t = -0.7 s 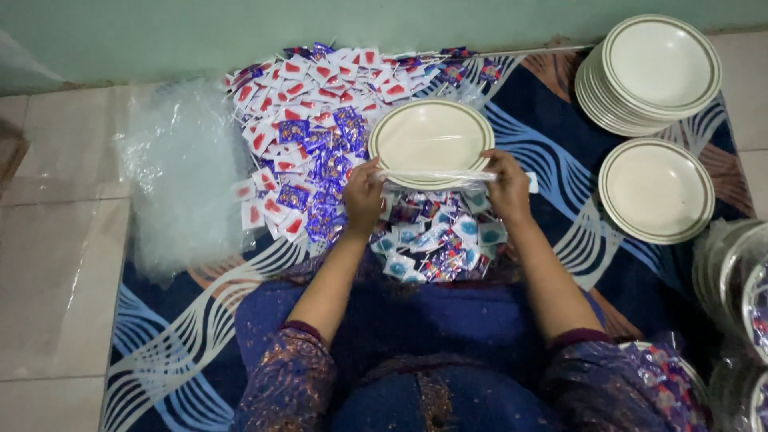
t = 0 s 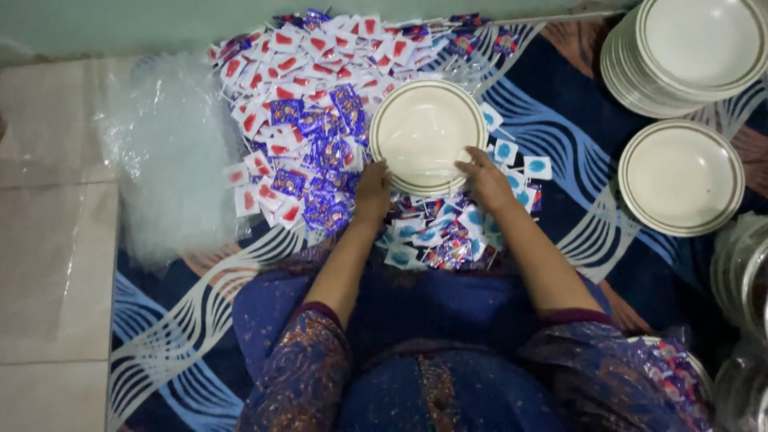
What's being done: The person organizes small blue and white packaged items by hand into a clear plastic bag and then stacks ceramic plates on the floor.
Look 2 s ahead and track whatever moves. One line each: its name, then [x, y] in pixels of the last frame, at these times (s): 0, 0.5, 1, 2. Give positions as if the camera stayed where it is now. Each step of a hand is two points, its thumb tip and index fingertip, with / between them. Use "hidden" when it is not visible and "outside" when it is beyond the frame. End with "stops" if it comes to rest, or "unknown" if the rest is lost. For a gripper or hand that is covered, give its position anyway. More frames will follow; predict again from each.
cream ceramic plate with striped rim: [428, 136] [425, 155] [421, 164] [421, 164]
clear plastic bag: [428, 163] [426, 185] [427, 204] [417, 208]
left hand: [386, 175]/[386, 165] [387, 190]/[381, 186] [380, 258]/[363, 236] [420, 234]/[420, 212]
right hand: [473, 178]/[455, 164] [472, 194]/[463, 167] [495, 212]/[500, 189] [440, 255]/[438, 248]

